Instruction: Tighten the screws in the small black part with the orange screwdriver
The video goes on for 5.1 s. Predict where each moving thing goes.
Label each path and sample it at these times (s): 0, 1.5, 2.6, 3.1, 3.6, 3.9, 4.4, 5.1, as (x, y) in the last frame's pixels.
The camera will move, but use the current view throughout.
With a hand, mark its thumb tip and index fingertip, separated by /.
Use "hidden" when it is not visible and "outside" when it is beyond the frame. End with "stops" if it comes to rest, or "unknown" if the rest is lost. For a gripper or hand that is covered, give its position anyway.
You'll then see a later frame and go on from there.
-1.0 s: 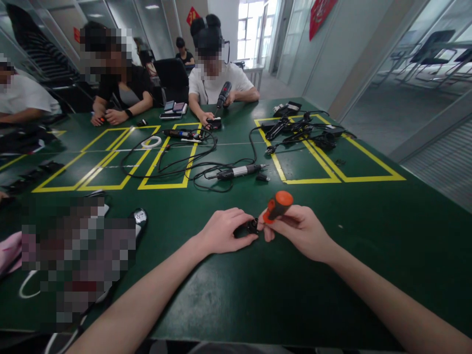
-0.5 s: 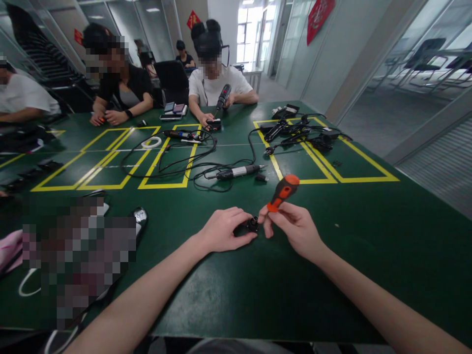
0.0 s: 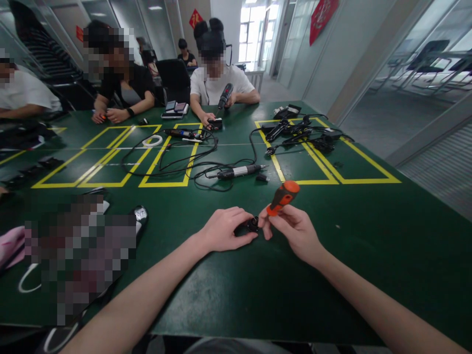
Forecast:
orange and black screwdriver: (279, 203) (278, 205) (281, 207) (284, 207) (282, 204) (279, 202) (279, 197) (272, 195)
small black part: (248, 227) (247, 227) (246, 230) (247, 232) (249, 229) (250, 228) (249, 224) (256, 219)
left hand: (255, 234)/(252, 225) (255, 235)/(251, 226) (260, 245)/(242, 232) (260, 248)/(241, 234) (258, 240)/(247, 231) (258, 237)/(258, 223) (255, 232)/(252, 221) (256, 237)/(258, 220)
right hand: (267, 215)/(264, 221) (263, 220)/(265, 218) (263, 220)/(264, 223) (265, 220)/(267, 222) (266, 216)/(268, 220) (269, 217)/(264, 221) (266, 212)/(263, 220) (264, 206)/(260, 218)

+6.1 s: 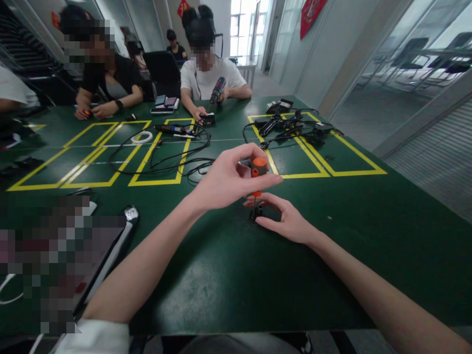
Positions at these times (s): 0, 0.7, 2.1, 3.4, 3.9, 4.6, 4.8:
orange and black screwdriver: (257, 183) (258, 180) (252, 181) (251, 185) (249, 190) stops
left hand: (289, 180)/(265, 172) (276, 149)/(267, 173) (267, 186)/(268, 171) (255, 183)/(282, 171) (257, 179)/(285, 172) (260, 184)/(285, 175) (264, 187)/(292, 171)
right hand: (253, 219)/(246, 204) (254, 222)/(249, 217) (248, 226)/(244, 214) (252, 226)/(252, 217) stops

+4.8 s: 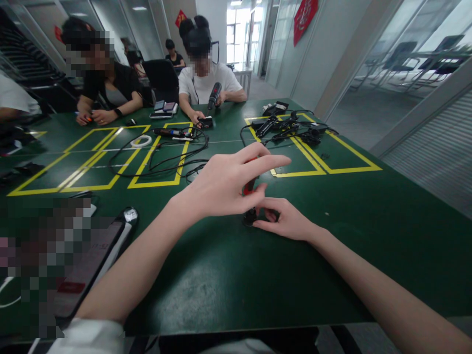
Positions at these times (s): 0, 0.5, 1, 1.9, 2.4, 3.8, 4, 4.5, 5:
small black part: (256, 215) (259, 215) (259, 215) (262, 217) (259, 216) (263, 220) (261, 218) (261, 218) (267, 218)
left hand: (259, 183)/(286, 167) (257, 183)/(287, 167) (258, 180)/(291, 163) (261, 187)/(293, 164) (263, 186)/(295, 163) (256, 186)/(288, 165) (259, 185)/(289, 165) (258, 186)/(292, 167) (261, 193)/(291, 168)

